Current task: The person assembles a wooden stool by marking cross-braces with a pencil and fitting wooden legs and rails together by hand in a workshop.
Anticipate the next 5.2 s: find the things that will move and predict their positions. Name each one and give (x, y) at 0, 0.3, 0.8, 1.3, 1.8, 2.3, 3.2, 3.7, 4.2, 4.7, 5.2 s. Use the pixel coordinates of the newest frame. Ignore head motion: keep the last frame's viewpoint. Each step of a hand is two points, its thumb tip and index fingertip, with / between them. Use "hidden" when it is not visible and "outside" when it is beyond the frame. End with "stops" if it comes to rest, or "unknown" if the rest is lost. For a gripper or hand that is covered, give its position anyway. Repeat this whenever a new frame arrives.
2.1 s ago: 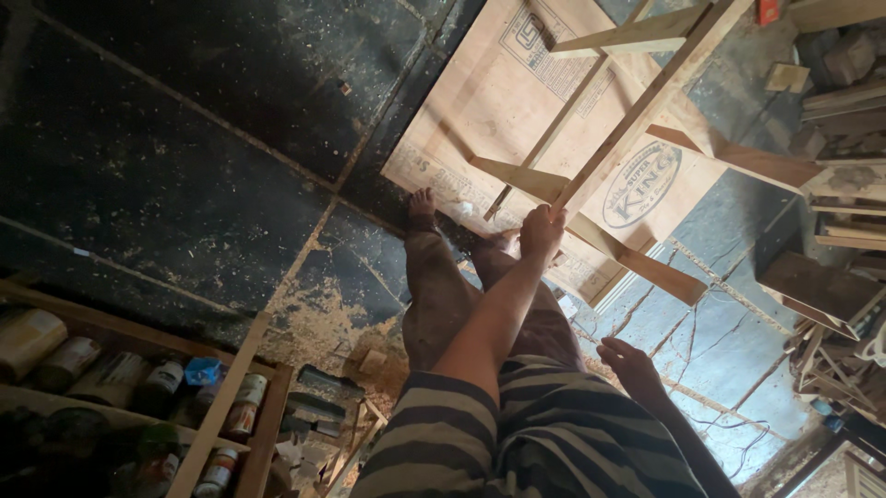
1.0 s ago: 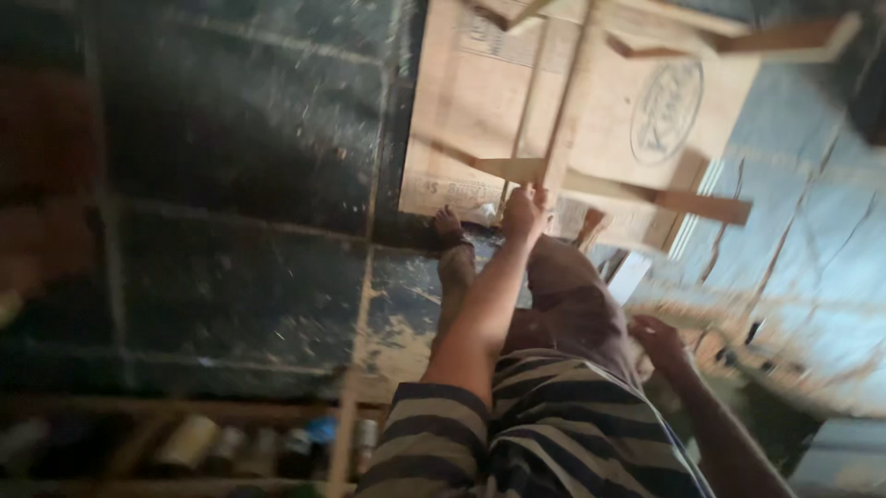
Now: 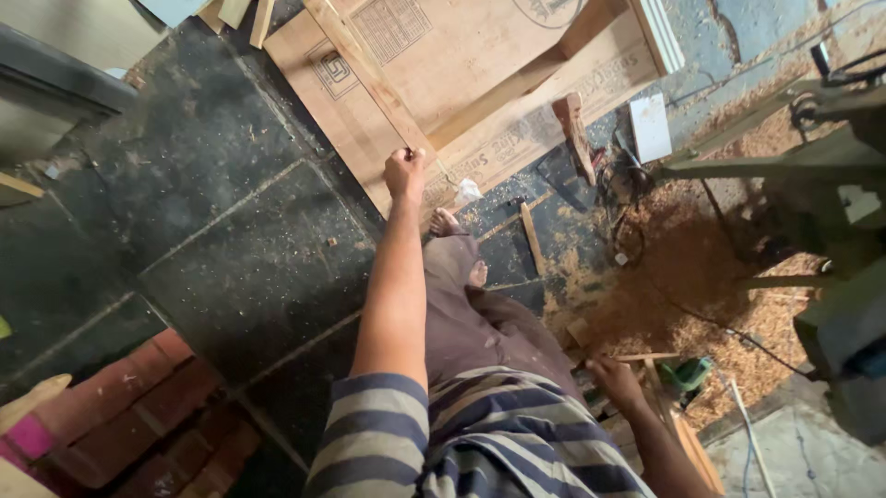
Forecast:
flat wooden rail plank: (367, 72) (370, 74) (352, 45) (354, 45) (364, 71) (362, 49) (352, 40) (348, 50) (344, 48) (348, 51) (348, 57)
left hand: (421, 150)/(414, 155) (422, 150)/(413, 150) (427, 150)/(411, 145) (420, 149)/(404, 142) outside outside outside outside outside stops
right hand: (586, 360)/(589, 361) (595, 402)/(594, 402) (513, 284)/(520, 288) (433, 150)/(434, 149) (426, 144)/(433, 144) (423, 146)/(435, 147) (415, 147)/(437, 152) (414, 152)/(436, 156) (414, 148)/(437, 153) (417, 151)/(439, 155) (417, 157)/(440, 160)

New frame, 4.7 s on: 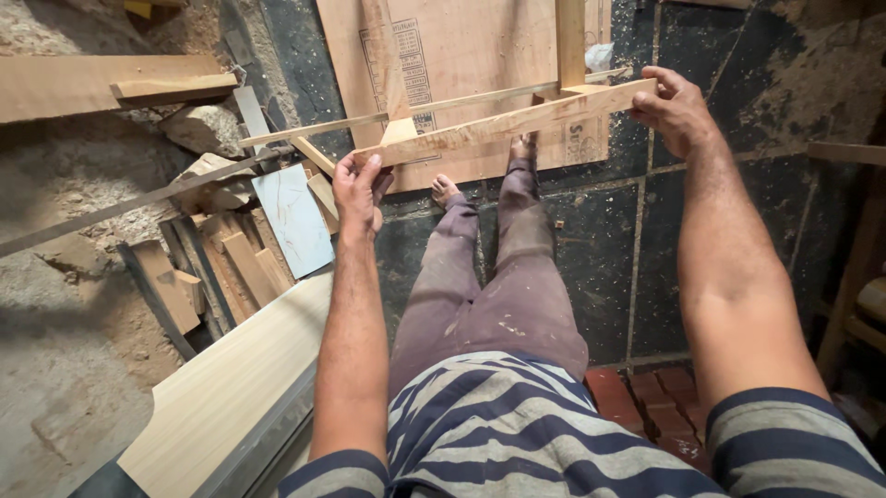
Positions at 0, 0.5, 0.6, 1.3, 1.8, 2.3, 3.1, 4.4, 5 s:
flat wooden rail plank: (504, 125) (506, 126) (509, 125) (490, 124) (482, 120) (485, 121) (599, 207) outside outside
left hand: (375, 160)/(363, 151) (377, 161)/(360, 152) (376, 161)/(360, 152) (374, 159)/(364, 152) (371, 300)/(372, 303) (393, 299)/(393, 307) (439, 306)/(437, 312) (696, 147)/(677, 152) (799, 87)/(779, 99)
right hand: (637, 97)/(644, 71) (637, 101)/(645, 73) (634, 100)/(647, 70) (501, 129)/(504, 119) (506, 125)/(515, 125) (512, 142)/(516, 130) (622, 228)/(631, 222) outside outside

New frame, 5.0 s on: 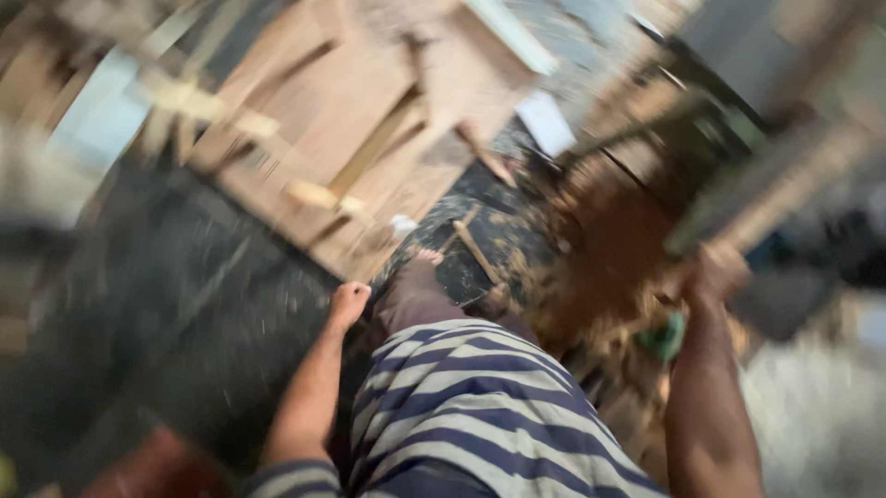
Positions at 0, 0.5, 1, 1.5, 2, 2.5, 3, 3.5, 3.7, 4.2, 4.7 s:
left hand: (373, 283)/(369, 285) (402, 381)/(401, 380) (386, 384)/(381, 390) (300, 358)/(303, 360) (273, 404)/(286, 408) (291, 423)/(306, 437) (225, 411)/(239, 419) (143, 392)/(151, 398) (92, 401)/(100, 409) (61, 382)/(70, 386) (69, 407)/(77, 410)
right hand: (701, 238)/(725, 239) (588, 262)/(580, 261) (566, 310)/(566, 308) (491, 314)/(500, 309) (428, 302)/(433, 294) (392, 280)/(397, 281) (400, 309)/(405, 303) (322, 317)/(326, 306) (283, 337)/(288, 323) (279, 366)/(286, 345) (230, 361)/(228, 341)

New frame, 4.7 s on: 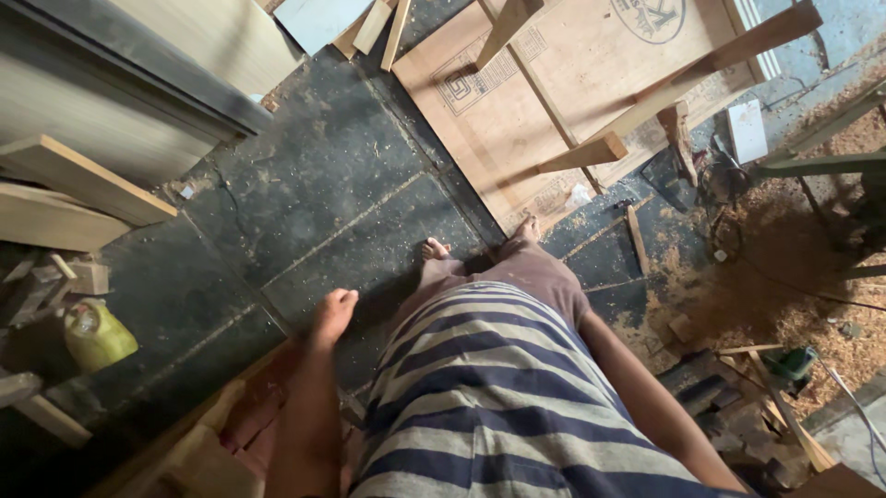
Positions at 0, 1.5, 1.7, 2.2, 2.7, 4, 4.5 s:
left hand: (355, 288)/(350, 293) (386, 276)/(380, 280) (380, 280)/(375, 284) (367, 280)/(363, 286) (366, 288)/(362, 296) (361, 277)/(358, 287) (410, 178)/(402, 184)
right hand: (536, 284)/(533, 265) (573, 315)/(561, 292) (591, 318)/(582, 313) (599, 331)/(607, 324) (593, 337)/(597, 326) (593, 325)/(596, 321) (614, 231)/(618, 233)

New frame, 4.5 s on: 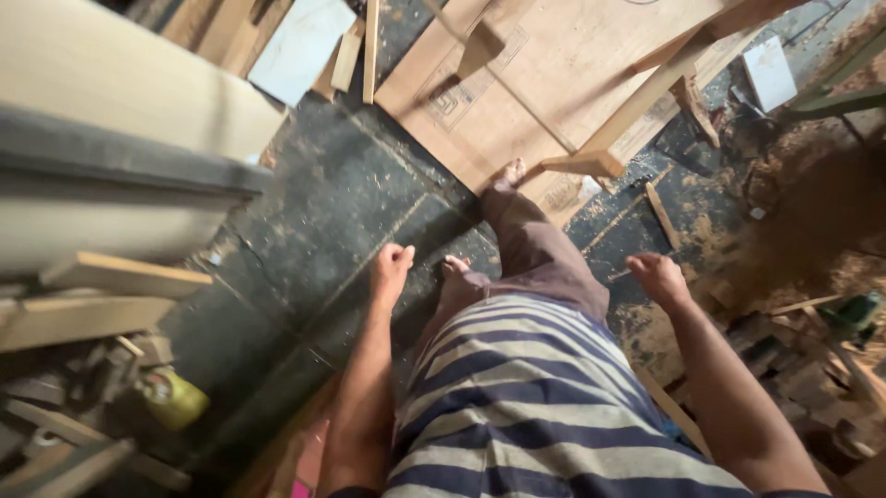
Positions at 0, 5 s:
left hand: (411, 248)/(405, 254) (489, 1)/(477, 19)
right hand: (627, 258)/(633, 255) (631, 173)/(619, 180)

